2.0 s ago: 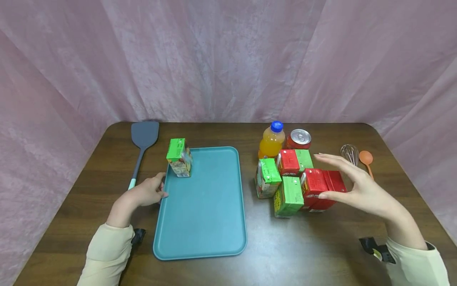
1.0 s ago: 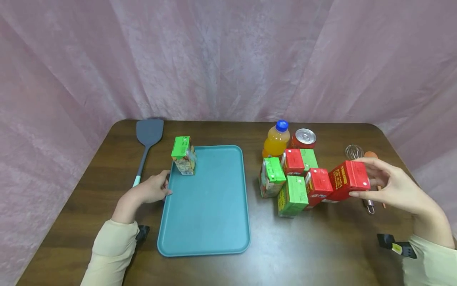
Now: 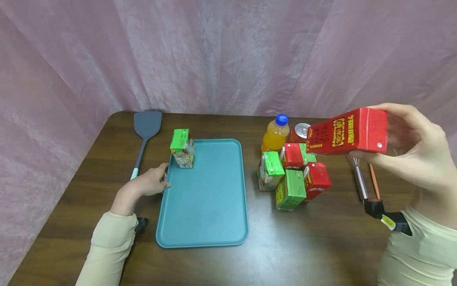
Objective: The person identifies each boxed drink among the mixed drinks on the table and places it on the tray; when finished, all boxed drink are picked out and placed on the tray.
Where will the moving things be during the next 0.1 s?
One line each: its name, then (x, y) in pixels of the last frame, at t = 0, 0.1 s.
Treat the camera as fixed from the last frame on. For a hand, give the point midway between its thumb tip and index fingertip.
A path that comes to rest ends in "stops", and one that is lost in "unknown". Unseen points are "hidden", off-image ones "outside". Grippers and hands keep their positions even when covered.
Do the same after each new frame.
red drink carton: (348, 133) (332, 131)
right hand: (359, 134) (343, 131)

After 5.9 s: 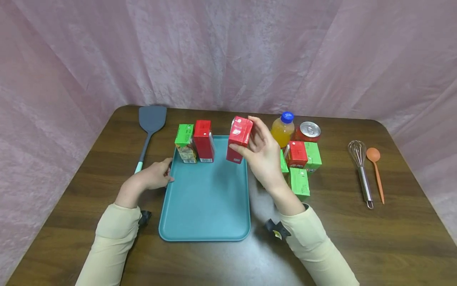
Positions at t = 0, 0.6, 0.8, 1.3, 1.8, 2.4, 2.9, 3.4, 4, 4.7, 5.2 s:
red drink carton: (239, 139) (228, 142) stops
green chrysanthemum tea carton: (299, 184) (299, 184) (299, 184) (299, 184) (299, 184) (299, 184) (299, 184) (294, 189) (295, 190) (286, 191) (234, 184)
right hand: (238, 131) (227, 129) (226, 127) (227, 128) (237, 145) (292, 179) (294, 183) (293, 186) (293, 188) (284, 191) (227, 180)

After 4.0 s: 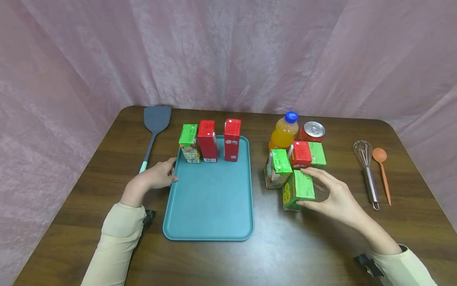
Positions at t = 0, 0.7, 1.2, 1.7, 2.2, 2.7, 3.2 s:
green chrysanthemum tea carton: (298, 191) (289, 191) (237, 184) (200, 174) (186, 169) stops
right hand: (297, 188) (287, 191) (230, 180) (195, 169) (180, 165) (181, 165) (216, 162)

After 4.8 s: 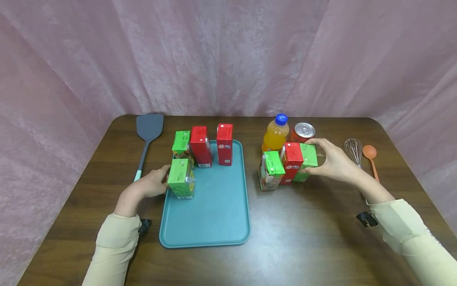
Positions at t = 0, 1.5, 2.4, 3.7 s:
green chrysanthemum tea carton: (308, 160) (332, 144) (231, 169) (204, 176)
right hand: (301, 157) (337, 146) (225, 165) (226, 156)

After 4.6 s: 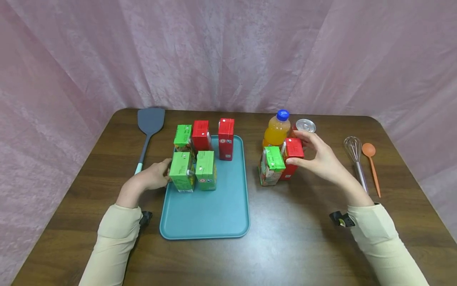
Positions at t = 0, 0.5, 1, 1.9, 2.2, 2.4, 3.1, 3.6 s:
red drink carton: (293, 156) (292, 156) (300, 149) (294, 132) (263, 139) (247, 152) (233, 167) (233, 166)
right hand: (288, 146) (287, 150) (299, 145) (299, 128) (264, 134) (247, 145) (228, 161) (231, 158)

